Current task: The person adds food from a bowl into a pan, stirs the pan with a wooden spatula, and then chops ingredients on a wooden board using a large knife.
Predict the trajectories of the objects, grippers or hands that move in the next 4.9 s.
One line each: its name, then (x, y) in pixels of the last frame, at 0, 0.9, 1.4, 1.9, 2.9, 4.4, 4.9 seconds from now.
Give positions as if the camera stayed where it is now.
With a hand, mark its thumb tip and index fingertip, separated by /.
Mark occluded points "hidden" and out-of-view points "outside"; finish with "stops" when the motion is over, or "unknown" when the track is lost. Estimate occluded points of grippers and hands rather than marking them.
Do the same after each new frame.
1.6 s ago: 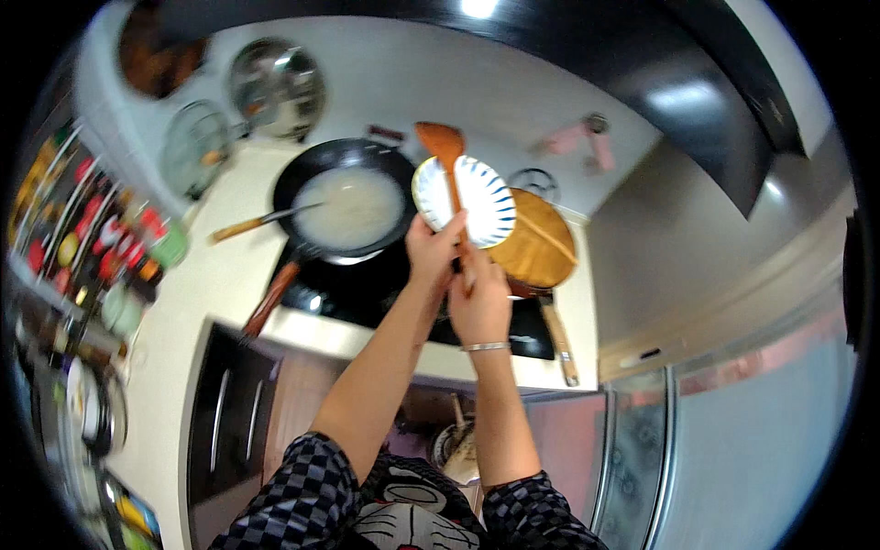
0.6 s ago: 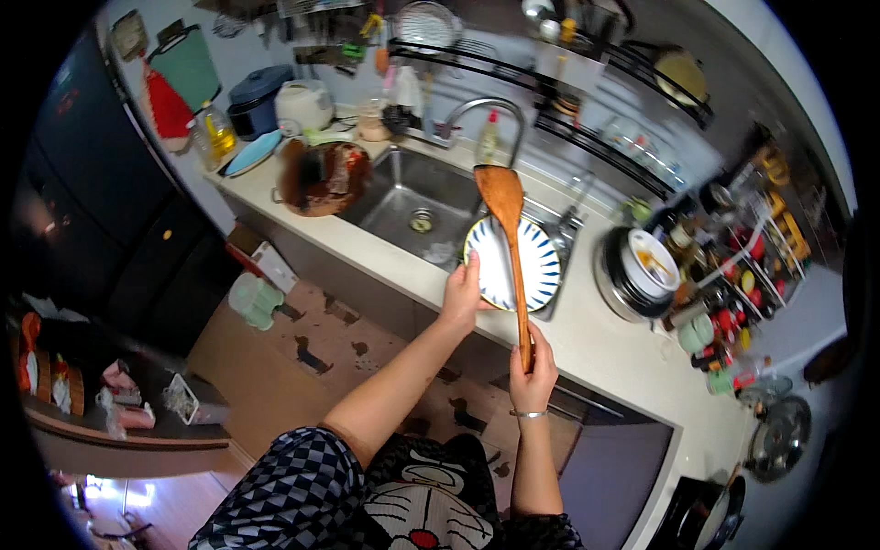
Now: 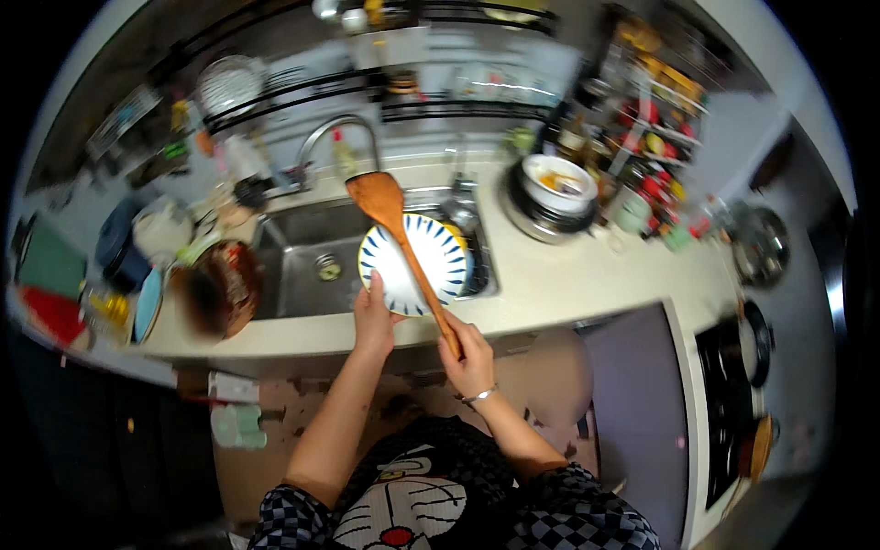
white bowl with blue striped rim: (414, 264) (746, 454) (765, 450) (768, 439) (764, 442) (241, 341) (165, 334)
wooden spatula: (406, 247) (739, 447) (772, 461) (759, 448) (757, 455) hidden hidden
left hand: (373, 275)/(389, 274) (722, 438)/(718, 440) (743, 439)/(738, 442) (749, 430)/(745, 431) (744, 434)/(740, 435) (226, 338)/(246, 330) (158, 346)/(170, 347)
right hand: (446, 340)/(451, 314) (700, 488)/(715, 483) (746, 480)/(754, 478) (739, 466)/(745, 465) (737, 481)/(736, 486) (311, 313)/(306, 312) (200, 326)/(202, 328)

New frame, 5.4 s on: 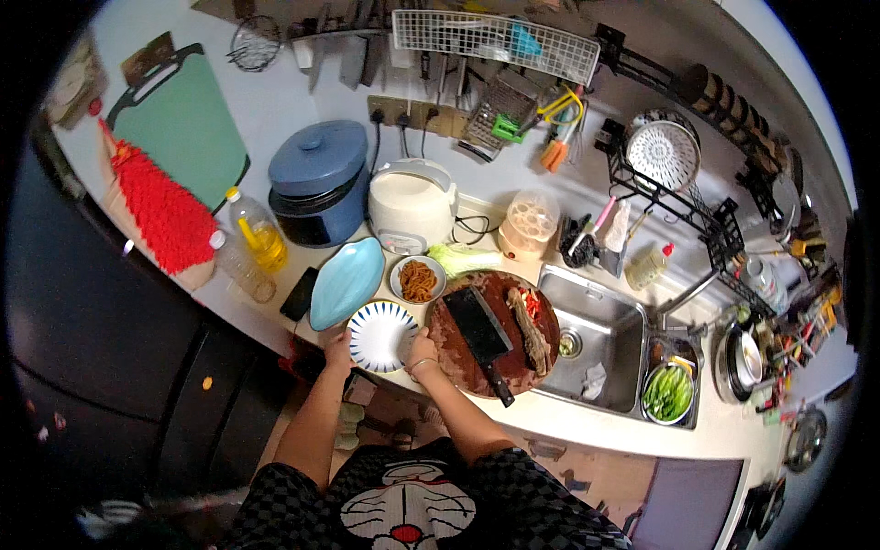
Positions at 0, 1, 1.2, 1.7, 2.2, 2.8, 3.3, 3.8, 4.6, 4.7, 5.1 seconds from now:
black cleaver: (478, 330) (468, 315) (484, 344) (479, 356) (521, 356) (515, 352) (490, 344) (509, 359) (511, 356) (511, 354) (518, 346)
strip of cured meat: (529, 330) (530, 333) (539, 349) (538, 322) (480, 316) (490, 338) (463, 339) (454, 342) (460, 339) (462, 339) (471, 343)
left hand: (347, 328)/(348, 333) (511, 333)/(529, 330) (527, 343)/(548, 349) (522, 321)/(547, 312) (466, 324)/(481, 304) (488, 352)/(499, 337) (482, 347)/(491, 337) (485, 347)/(483, 335) (487, 336)/(486, 333) stops
right hand: (410, 344)/(420, 336) (476, 375)/(495, 358) (475, 379)/(499, 365) (480, 403)/(502, 389) (510, 396)/(515, 396) (504, 390)/(512, 390) (480, 394)/(491, 383) (502, 401)/(515, 395) (498, 398)/(513, 390) (498, 396)/(512, 389) (503, 386)/(522, 374)

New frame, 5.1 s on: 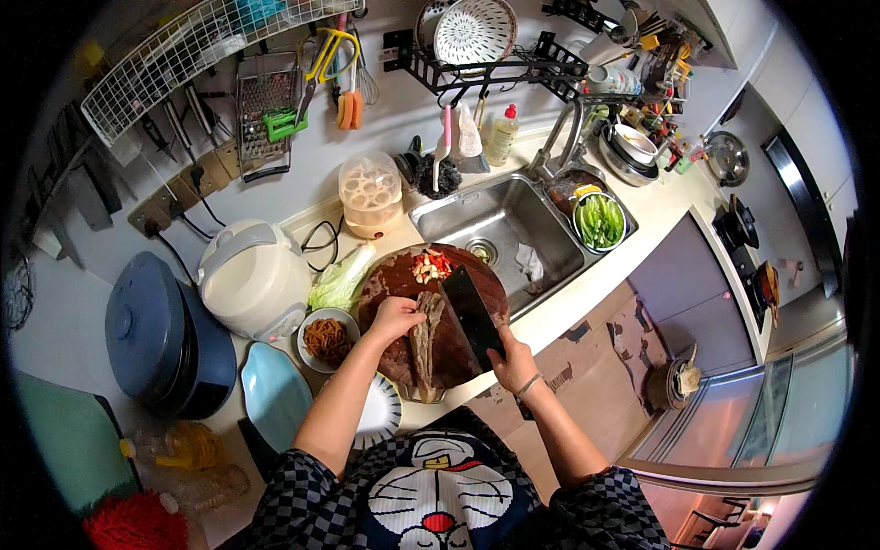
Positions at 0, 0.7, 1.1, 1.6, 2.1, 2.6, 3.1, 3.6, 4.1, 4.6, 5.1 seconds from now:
black cleaver: (470, 311) (472, 312) (446, 321) (447, 330) (441, 324) (449, 334) (433, 316) (441, 333) (432, 319) (432, 318) (452, 320)
strip of cured meat: (424, 341) (425, 332) (385, 343) (423, 343) (424, 340) (427, 337) (425, 338) (424, 335) stops
left hand: (424, 317)/(419, 313) (432, 327)/(440, 313) (429, 330)/(433, 319) (429, 340)/(429, 325) (431, 340)/(429, 332) (435, 334)/(433, 316) (429, 340)/(428, 330) (435, 334)/(430, 315) (430, 337)/(425, 325) (431, 332)/(423, 321) (428, 340)/(427, 327)
right hand: (491, 350)/(496, 328) (504, 348)/(503, 330) (477, 358)/(476, 343) (485, 372)/(483, 357) (478, 360)/(475, 347) (485, 376)/(484, 361) (468, 360)/(466, 344) (480, 372)/(477, 356) (469, 362)/(466, 346) (470, 357)/(468, 339) (480, 366)/(479, 348)

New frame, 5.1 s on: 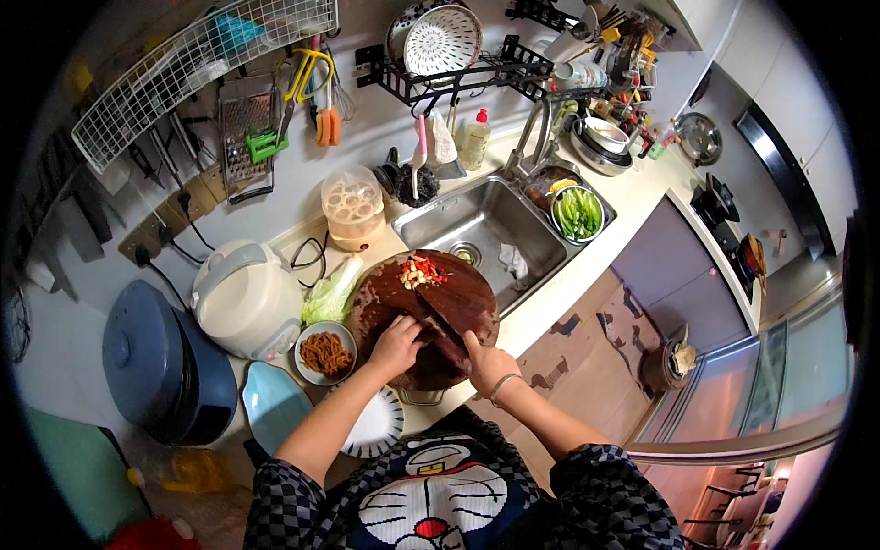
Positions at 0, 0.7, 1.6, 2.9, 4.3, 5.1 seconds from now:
black cleaver: (441, 322) (429, 340) (415, 301) (419, 323) (412, 310) (421, 306)
right hand: (474, 363)/(471, 346) (457, 385)/(460, 372) (452, 349)/(445, 325) (452, 359)/(448, 341) (449, 350)/(444, 325) (458, 340)/(453, 318)

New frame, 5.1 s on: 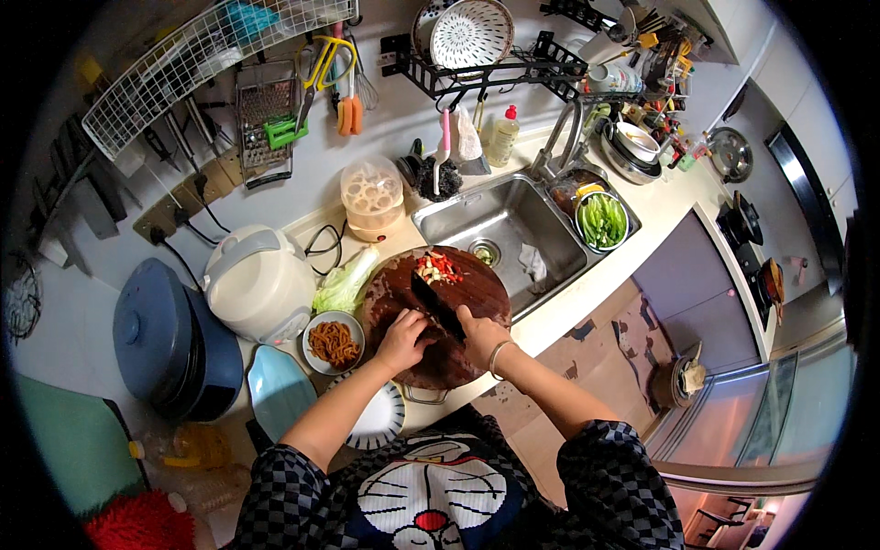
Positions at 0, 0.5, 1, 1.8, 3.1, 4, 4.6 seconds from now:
right hand: (468, 342)/(466, 320) (455, 349)/(463, 329) (458, 337)/(459, 316) (474, 351)/(472, 328) (469, 357)/(467, 334) (469, 338)/(471, 316) (473, 358)/(477, 335)

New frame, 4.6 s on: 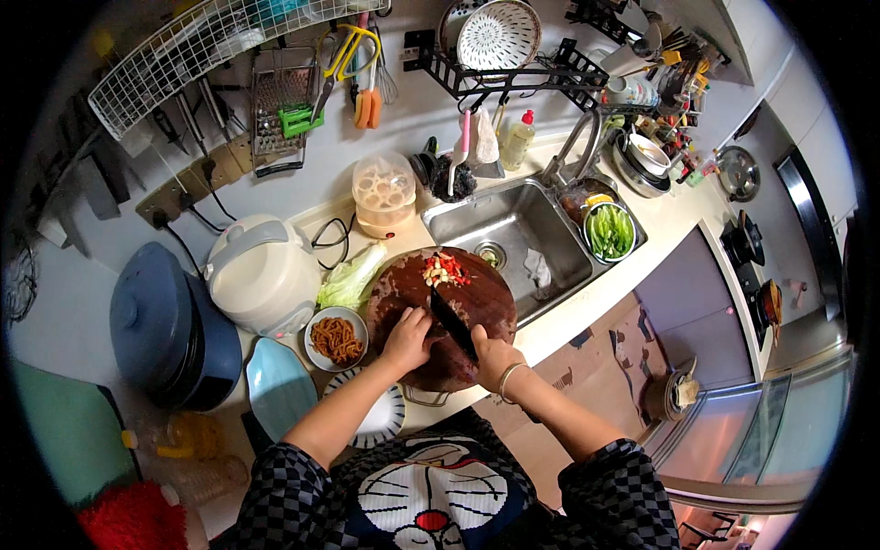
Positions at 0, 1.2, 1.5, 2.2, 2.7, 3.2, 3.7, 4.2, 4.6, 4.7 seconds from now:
black cleaver: (451, 320) (432, 303) (425, 287) (442, 299) (436, 313) (423, 298) (419, 294) (419, 289) (439, 289) (440, 292)
right hand: (477, 363)/(482, 341) (456, 347)/(462, 321) (457, 333)/(455, 308) (472, 337)/(473, 312) (464, 352)/(467, 326) (455, 343)/(453, 315) (452, 341)/(448, 313) (448, 336)/(447, 311) (458, 331)/(466, 309) (461, 332)/(468, 309)

